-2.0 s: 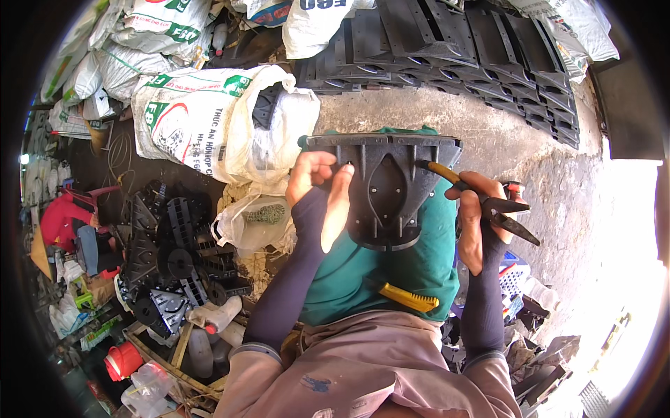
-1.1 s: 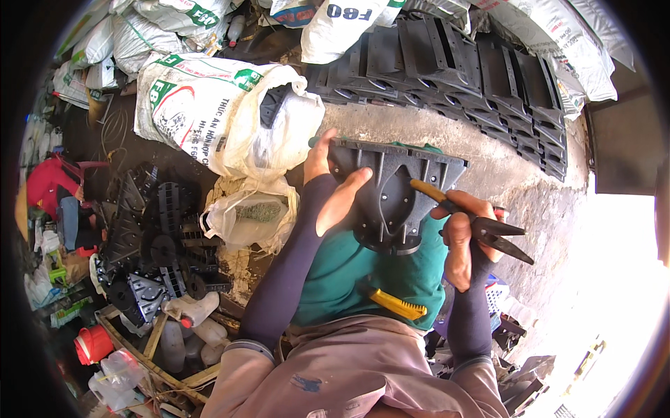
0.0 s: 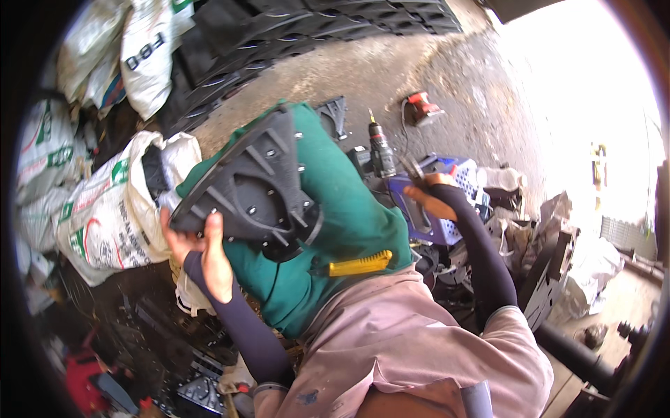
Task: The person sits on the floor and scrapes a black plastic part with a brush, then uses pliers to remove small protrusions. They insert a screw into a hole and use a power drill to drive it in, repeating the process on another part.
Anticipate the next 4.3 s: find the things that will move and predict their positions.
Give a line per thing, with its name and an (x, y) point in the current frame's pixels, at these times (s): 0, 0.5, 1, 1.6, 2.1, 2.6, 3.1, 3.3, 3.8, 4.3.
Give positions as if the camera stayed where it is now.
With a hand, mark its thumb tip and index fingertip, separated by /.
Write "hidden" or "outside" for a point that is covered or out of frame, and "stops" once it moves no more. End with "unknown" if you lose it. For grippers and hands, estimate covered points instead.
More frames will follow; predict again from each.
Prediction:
black triangular plastic housing: (254, 188) (252, 194) (256, 204) (257, 202) (253, 198) (253, 202) (251, 198) (248, 199) stops
yellow-handled pliers: (417, 176) (400, 220) (380, 266) stops
cordless power drill: (379, 149) (379, 149) (379, 149) (422, 122) (400, 165) (376, 163) (337, 154) (343, 159) (344, 229) (320, 239)
small silver screw: (214, 210) (208, 218) (216, 228) (226, 229) hidden hidden hidden hidden (236, 214) (235, 213)
left hand: (213, 214)/(168, 203) (201, 218)/(190, 211) (209, 232)/(199, 222) (224, 235)/(196, 222) (223, 221)/(201, 208) (227, 221)/(203, 207) (228, 220)/(195, 207) (225, 222)/(197, 206) (235, 225)/(206, 211) (236, 222)/(205, 210)
right hand: (405, 189)/(419, 192) (377, 282)/(376, 276) (368, 198)/(373, 188) (408, 149)/(407, 139) (425, 193)/(402, 163) (406, 202)/(386, 171) (394, 181)/(355, 143) (399, 178)/(373, 146) (388, 250)/(367, 211) (370, 251)/(335, 215)

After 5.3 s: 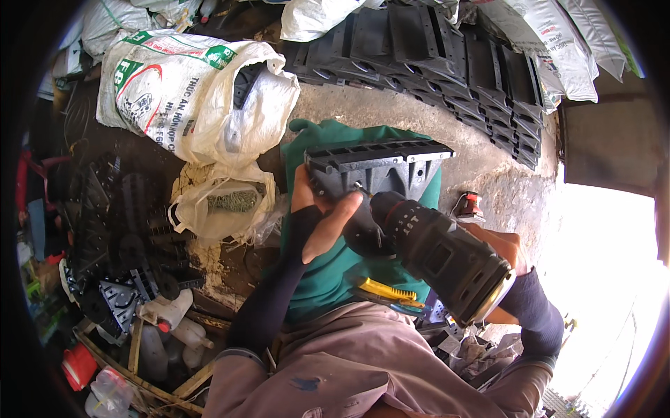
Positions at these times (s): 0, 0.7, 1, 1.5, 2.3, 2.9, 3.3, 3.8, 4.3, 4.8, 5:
black triangular plastic housing: (375, 180) (374, 181) (375, 180) (365, 184) (440, 220) (448, 251) (439, 227) (431, 211) (418, 209) (422, 202) (419, 202)
cordless power drill: (445, 256) (445, 248) (440, 246) (481, 240) (459, 284) (517, 248) (454, 287) (454, 279) (483, 241) (481, 237) (480, 236)
left hand: (356, 197)/(330, 165) (357, 198)/(333, 165) (357, 198)/(334, 167) (375, 214)/(340, 187) (289, 224)/(288, 228) (295, 228)/(295, 226) (278, 222)/(282, 223) (276, 223)/(279, 221) (284, 208)/(290, 200) (408, 229)/(407, 220) (404, 236)/(405, 225)
right hand: (448, 277)/(446, 237) (446, 265)/(446, 231) (442, 271)/(438, 228) (475, 275)/(472, 253) (498, 243)/(491, 225) (498, 275)/(491, 256) (505, 251)/(493, 229) (501, 248)/(485, 223) (491, 255)/(468, 227) (482, 256)/(459, 234) (482, 255)/(460, 235)

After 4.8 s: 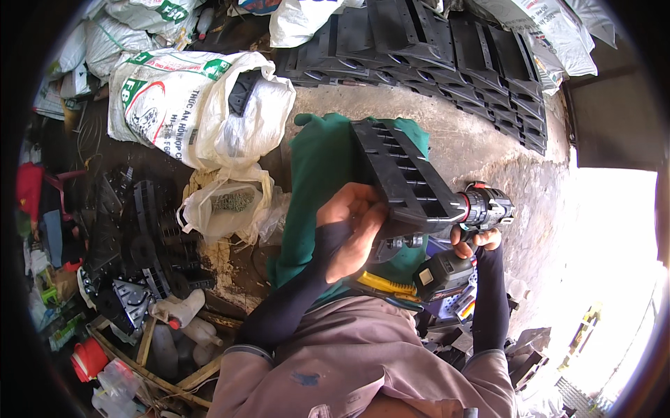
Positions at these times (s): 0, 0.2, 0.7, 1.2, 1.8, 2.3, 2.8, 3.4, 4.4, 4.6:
black triangular plastic housing: (403, 183) (400, 184) (423, 177) (421, 167) (413, 171) (415, 165) (416, 165) (348, 181) (344, 175) (348, 174)
cordless power drill: (477, 219) (476, 218) (444, 259) (439, 261) (441, 260) (437, 263) (437, 261) (467, 240) stops
left hand: (381, 208)/(380, 199) (378, 216)/(379, 204) (436, 222)/(408, 152) (447, 220)/(431, 139) (441, 226)/(432, 194) (445, 224)/(432, 140) (438, 225)/(431, 154) (371, 232)/(360, 208) (362, 235)/(354, 198) (339, 232)/(339, 201)
right hand: (480, 241)/(454, 218) (480, 239)/(455, 219) (476, 229)/(446, 208) (467, 231)/(436, 212) (471, 230)/(441, 209) (473, 232)/(442, 210) (477, 232)/(447, 210) (457, 262)/(445, 247) (456, 250)/(442, 245) (459, 247)/(445, 242)

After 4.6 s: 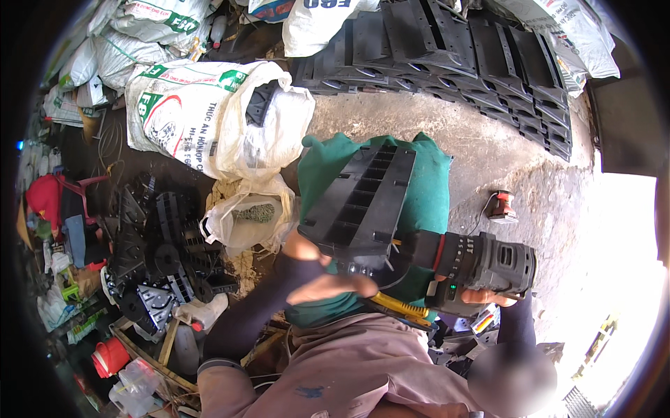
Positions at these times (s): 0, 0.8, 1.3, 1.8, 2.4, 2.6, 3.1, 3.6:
black triangular plastic housing: (361, 207) (368, 244) (338, 236) (338, 213) (411, 182) (409, 176) (418, 176) (426, 177)
cordless power drill: (479, 265) (483, 287) (470, 304) (484, 239) (481, 227) (481, 225) (471, 240) (477, 238)
small metal nuts: hidden hidden hidden hidden hidden (273, 220) (310, 211) (366, 198)
left hand: (350, 266)/(352, 233) (339, 192)/(320, 221) (303, 217)/(323, 226) (288, 221)/(314, 204) (362, 243)/(347, 225) (277, 205)/(283, 202) (306, 203)/(322, 194) (391, 208)/(396, 200)
right hand: (474, 272)/(461, 264) (479, 278)/(469, 256) (468, 307)/(462, 280) (472, 273)/(461, 231) (482, 244)/(456, 220) (487, 244)/(460, 229) (490, 237)/(467, 234) (491, 240)/(468, 223)

